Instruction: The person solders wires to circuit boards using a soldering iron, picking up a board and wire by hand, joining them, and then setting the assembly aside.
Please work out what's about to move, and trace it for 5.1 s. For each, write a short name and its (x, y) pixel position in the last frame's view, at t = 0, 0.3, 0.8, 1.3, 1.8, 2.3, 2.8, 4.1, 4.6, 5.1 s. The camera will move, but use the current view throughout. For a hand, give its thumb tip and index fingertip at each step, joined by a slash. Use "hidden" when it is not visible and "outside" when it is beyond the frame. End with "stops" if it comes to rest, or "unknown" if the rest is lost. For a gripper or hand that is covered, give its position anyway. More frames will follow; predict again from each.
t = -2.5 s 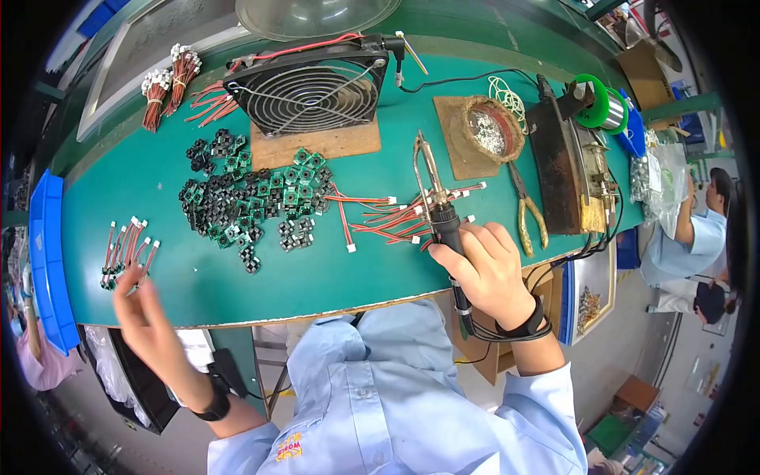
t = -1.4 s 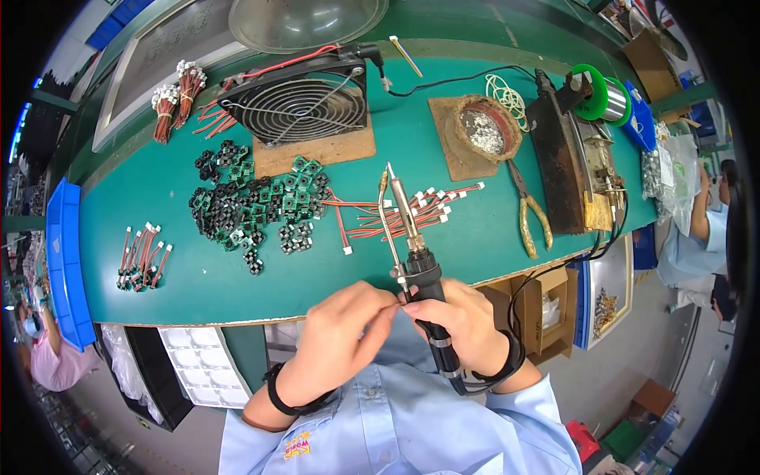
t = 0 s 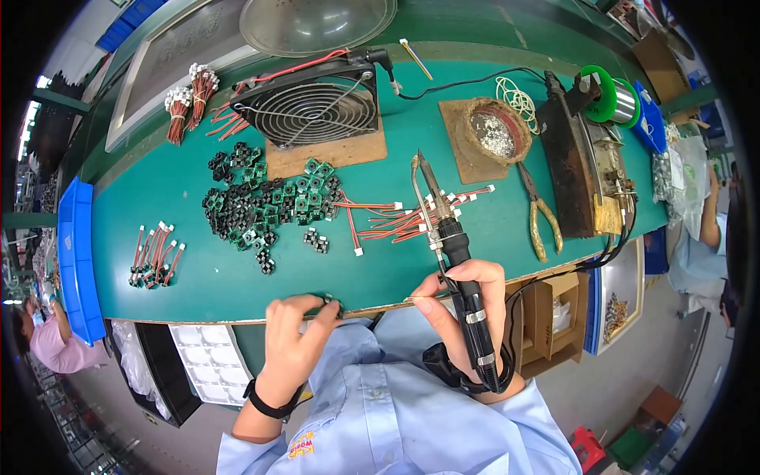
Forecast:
black soldering iron with solder feed tube: (451, 239) (442, 253) (404, 265) (403, 263) (401, 265) (400, 263) (396, 258) (406, 235) (428, 337) (413, 343)
small green circuit board: (325, 302) (346, 330) (349, 334) (353, 331) (357, 330) (359, 329) (361, 327) (366, 333) (324, 281) (315, 276)
red wire lead with white connector: (411, 299) (398, 321) (363, 341) (366, 337) (370, 335) (372, 335) (373, 334) (393, 323) (358, 242) (352, 239)
left hand: (328, 323)/(331, 301) (349, 339)/(341, 312) (331, 334)/(357, 318) (333, 331)/(365, 312) (334, 329)/(368, 312) (340, 330)/(370, 310) (346, 333)/(364, 306) (360, 336)/(354, 320) (322, 285)/(313, 280) (322, 280)/(309, 275)
right hand: (415, 304)/(450, 274) (404, 323)/(440, 296) (370, 347)/(395, 336) (378, 344)/(383, 320) (381, 341)/(389, 319) (381, 340)/(389, 320) (371, 336)/(398, 317) (399, 328)/(404, 286) (415, 385)/(438, 346) (408, 381)/(417, 354)

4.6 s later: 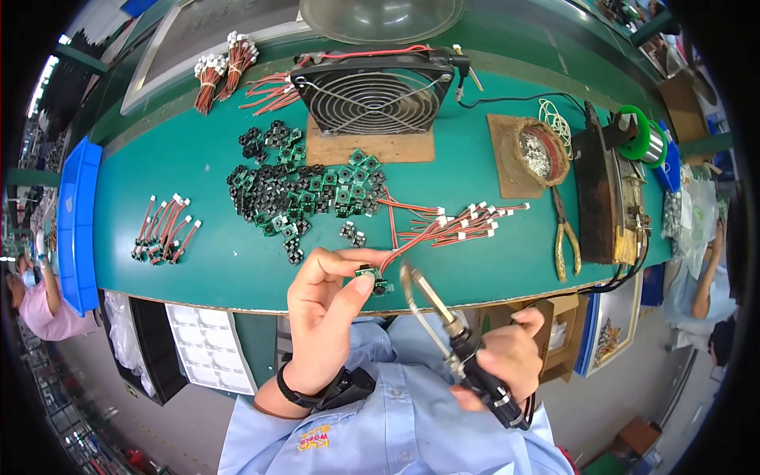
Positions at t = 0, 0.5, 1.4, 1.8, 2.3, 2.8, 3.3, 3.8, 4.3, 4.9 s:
black soldering iron with solder feed tube: (463, 342) (446, 347) (450, 345) (446, 351) (452, 348) (549, 251) (445, 215) (477, 245) (434, 283) (484, 256)
small green circuit board: (374, 279) (367, 272) (372, 273) (370, 271) (374, 272) (368, 282) (301, 289) hidden hidden hidden
red wire lead with white connector: (411, 242) (406, 238) (410, 238) (410, 237) (411, 236) (423, 254) (333, 248) (388, 265) (408, 275) (432, 286)
red wire lead with white connector: hidden hidden hidden hidden hidden hidden hidden (423, 279) (434, 296) (446, 317)
left hand: (368, 282)/(358, 276) (368, 277)/(356, 270) (371, 279)/(360, 272) (369, 278)/(361, 273) (372, 278)/(361, 271) (346, 277)/(350, 279) (290, 290)/(286, 283) (361, 301)/(368, 282) (392, 335)/(411, 325) (412, 328)/(422, 316)
right hand: (443, 389)/(476, 352) (433, 384)/(452, 358) (436, 387)/(459, 353) (432, 390)/(454, 356) (441, 388)/(462, 357) (538, 261)/(567, 234) (439, 257)/(436, 240) (447, 304)/(452, 276) (446, 337)/(429, 317) (437, 322)/(475, 306)

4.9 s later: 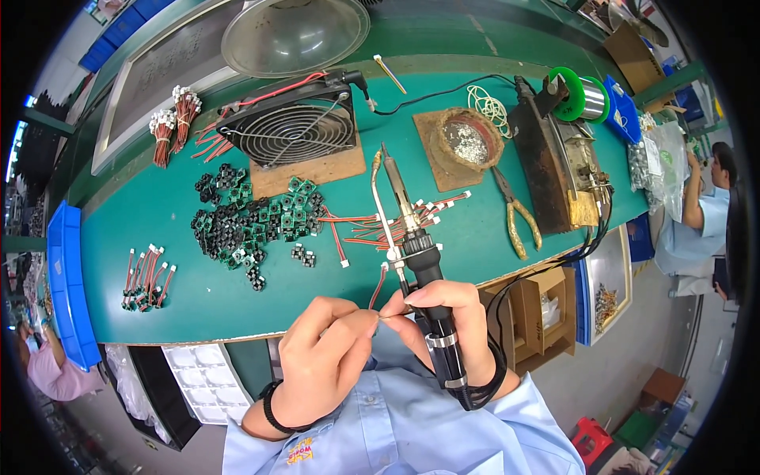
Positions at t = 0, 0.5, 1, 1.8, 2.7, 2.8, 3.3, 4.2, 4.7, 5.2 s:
black soldering iron with solder feed tube: (420, 252) (434, 228) (387, 253) (378, 254) (388, 245) (410, 234) (448, 313) (417, 349) stops
small green circuit board: hidden (351, 320) (337, 323) (339, 321) (340, 322) (340, 320) (309, 291) stops
red wire lead with white connector: (378, 289) (387, 287) (365, 301) (363, 304) (362, 295) (361, 280) (314, 256) (310, 254) stops
red wire lead with white connector: (394, 315) (387, 310) (384, 334) (377, 335) (388, 324) (386, 316) (354, 271) (348, 267) stops
left hand: (368, 330)/(371, 318) (351, 324)/(341, 295) (318, 319)/(336, 296) (319, 318)/(341, 294) (335, 328)/(332, 307) (337, 324)/(331, 307) (308, 290)/(297, 284) (314, 289)/(295, 286) stops
right hand: (391, 321)/(416, 300) (393, 315)/(436, 271) (360, 344)/(388, 303) (357, 340)/(375, 304) (368, 343)/(383, 291) (370, 336)/(392, 283) (426, 378)/(462, 326) (417, 387)/(417, 358) unknown

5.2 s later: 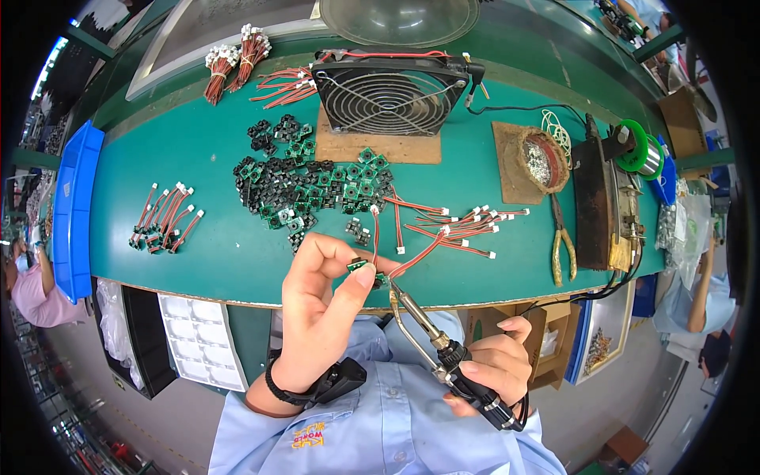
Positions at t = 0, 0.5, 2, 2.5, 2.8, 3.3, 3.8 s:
black soldering iron with solder feed tube: (452, 356) (457, 359) (570, 271) (512, 260) (534, 250) (539, 278) (537, 278)
small green circuit board: (367, 271) (370, 274) (368, 300) (402, 325) (409, 325) (407, 327) (406, 345)
red wire lead with white connector: (376, 234) (379, 236) (396, 270) (422, 275) (433, 270) (442, 300) (432, 306)
red wire lead with white connector: (419, 255) (421, 256) (437, 305) (452, 303) (459, 294) (459, 342) (463, 347)
left hand: (370, 270)/(352, 263) (373, 273)/(354, 266) (367, 290)/(358, 284) (404, 337)/(393, 315) (409, 336)/(401, 319) (404, 315)/(396, 308) (407, 349)/(386, 320)
right hand: (439, 392)/(456, 366) (442, 399)/(464, 367) (529, 309)/(559, 282) (439, 326)/(489, 303) (462, 306)/(511, 287) (456, 343)/(516, 327) (458, 343)/(515, 327)

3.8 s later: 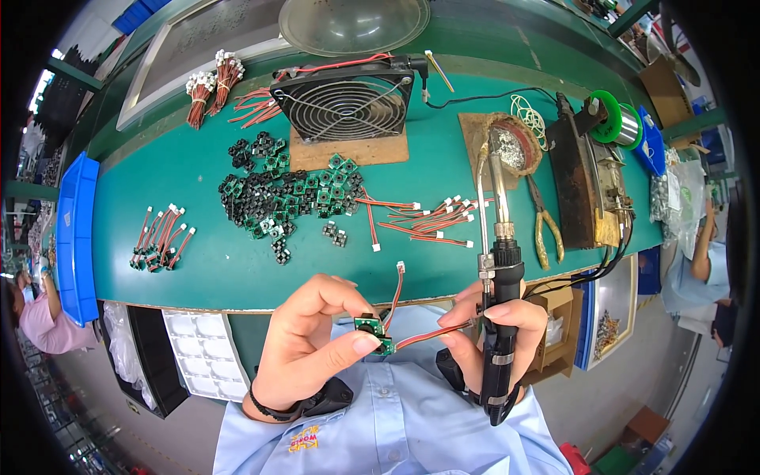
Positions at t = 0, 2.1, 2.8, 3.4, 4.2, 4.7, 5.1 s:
black soldering iron with solder feed tube: (506, 260) (468, 253) (447, 253) (465, 247) (442, 244) (426, 250) (423, 252)
small green circuit board: (280, 251) (280, 251) (280, 251) (313, 278) (378, 327) stops
red wire lead with white connector: hidden (401, 299) (403, 302) (422, 297) (400, 328) stops
left hand: (372, 336)/(355, 312) (371, 299)/(371, 277) (344, 295)/(342, 281) (338, 316)/(335, 290) (365, 320)/(379, 314) (357, 320)/(380, 314) (360, 317)/(386, 308)
right hand: (434, 332)/(485, 311) (421, 307)/(449, 285) (416, 307)/(432, 288) (423, 302)/(450, 280) (400, 331)/(438, 297) (388, 336)/(422, 304) (386, 335)/(419, 307)

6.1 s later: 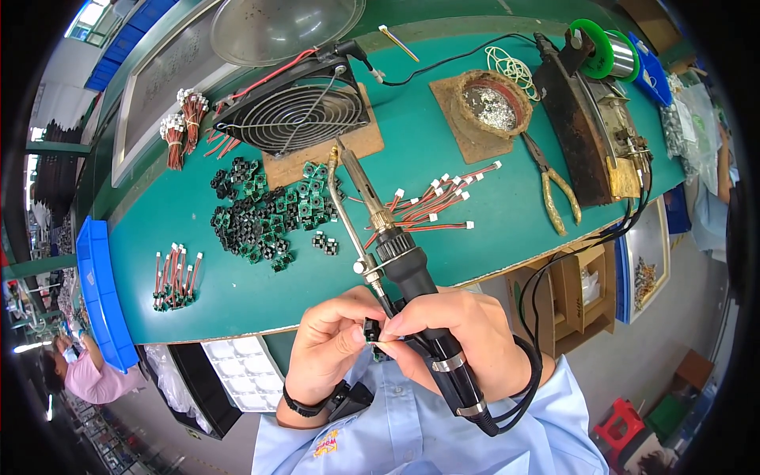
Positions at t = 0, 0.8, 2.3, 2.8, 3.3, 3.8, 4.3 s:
black soldering iron with solder feed tube: (399, 254) (434, 216) (426, 313) (426, 312) (424, 313) (425, 317) (469, 293)
small green circuit board: (373, 336) (383, 330) (340, 258) (340, 258) (340, 258) (339, 259) (342, 265)
red wire lead with white connector: (395, 340) (407, 318) (374, 229) stops
left hand: (358, 334)/(381, 315) (376, 333)/(372, 319) (346, 262)/(338, 263) (345, 264)/(338, 263) (345, 264)/(337, 263) (342, 263)/(339, 263) (339, 264)/(332, 265)
right hand: (388, 345)/(400, 319) (409, 318)/(422, 269) (434, 348)/(429, 317) (433, 348)/(429, 316) (429, 351)/(431, 315) (432, 355)/(433, 319) (461, 330)/(476, 290)

